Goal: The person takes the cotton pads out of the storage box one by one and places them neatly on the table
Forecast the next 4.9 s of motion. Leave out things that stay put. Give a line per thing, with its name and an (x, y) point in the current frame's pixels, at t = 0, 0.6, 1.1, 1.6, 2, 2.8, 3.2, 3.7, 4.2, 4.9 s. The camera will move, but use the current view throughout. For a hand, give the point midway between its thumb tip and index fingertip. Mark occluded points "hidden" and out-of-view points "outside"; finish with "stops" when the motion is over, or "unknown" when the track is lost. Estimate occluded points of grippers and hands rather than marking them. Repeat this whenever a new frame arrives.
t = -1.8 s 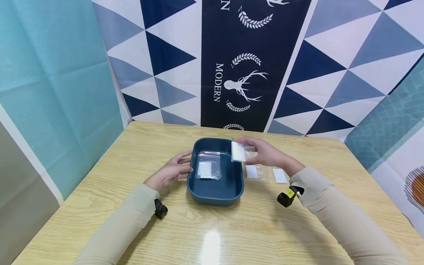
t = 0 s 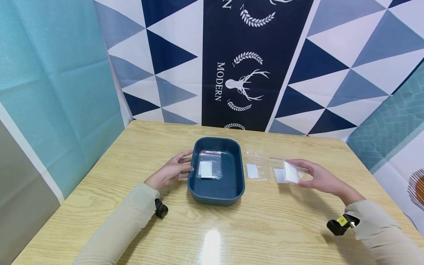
cotton pad in clear zip bag: (293, 172) (302, 172) (310, 173) (307, 174) stops
right hand: (298, 173) (306, 172) (314, 173) (314, 176) (313, 175) (303, 162) (294, 158) (282, 154) (273, 152) (259, 148)

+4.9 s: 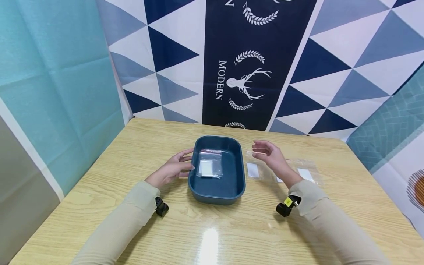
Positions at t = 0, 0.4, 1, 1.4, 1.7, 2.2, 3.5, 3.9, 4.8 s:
right hand: (260, 148) (253, 145) (244, 136) (238, 132) (234, 129) (226, 125) (212, 141) (210, 150) (213, 167)

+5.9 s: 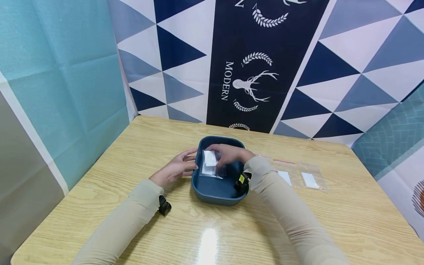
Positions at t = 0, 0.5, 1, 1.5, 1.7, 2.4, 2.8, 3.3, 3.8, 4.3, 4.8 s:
cotton pad in clear zip bag: (211, 158) (212, 153) (218, 149) (232, 149) (240, 151) (259, 164) (266, 179) (267, 193) (265, 203) stops
right hand: (218, 159) (218, 154) (222, 150) (237, 149) (245, 151) (264, 164) (270, 178) (272, 193) (271, 203) (271, 213) (272, 207)

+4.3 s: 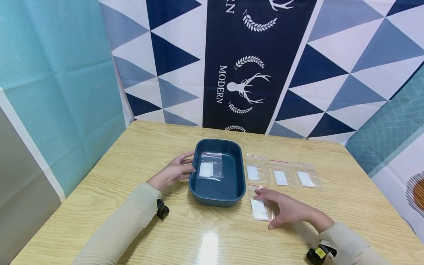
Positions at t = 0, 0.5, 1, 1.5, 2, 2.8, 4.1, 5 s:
right hand: (268, 212) (269, 207) (266, 188) (259, 174) (254, 165) (241, 153) (221, 137) (213, 141)

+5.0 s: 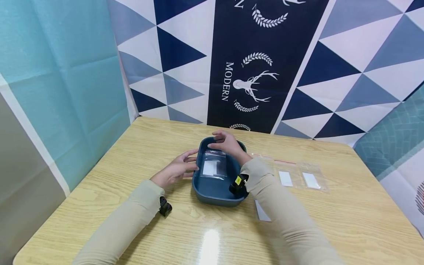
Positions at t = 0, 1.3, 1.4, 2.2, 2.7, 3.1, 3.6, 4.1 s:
cotton pad in clear zip bag: (213, 166) (211, 166) (211, 166) (211, 163) (211, 158) (212, 154) (215, 149) (222, 147)
right hand: (217, 139) (214, 167) (215, 167) (216, 165) (217, 160) (217, 156) (220, 150) (226, 147)

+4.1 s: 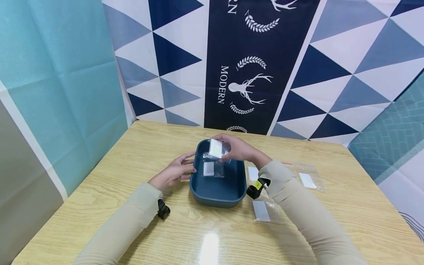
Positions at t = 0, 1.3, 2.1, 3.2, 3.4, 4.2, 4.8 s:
cotton pad in clear zip bag: (218, 149) (251, 160) (280, 180) (293, 207) (293, 209) (287, 209) (287, 209)
right hand: (223, 149) (255, 160) (283, 180) (297, 207) (296, 210) (295, 193) (281, 176)

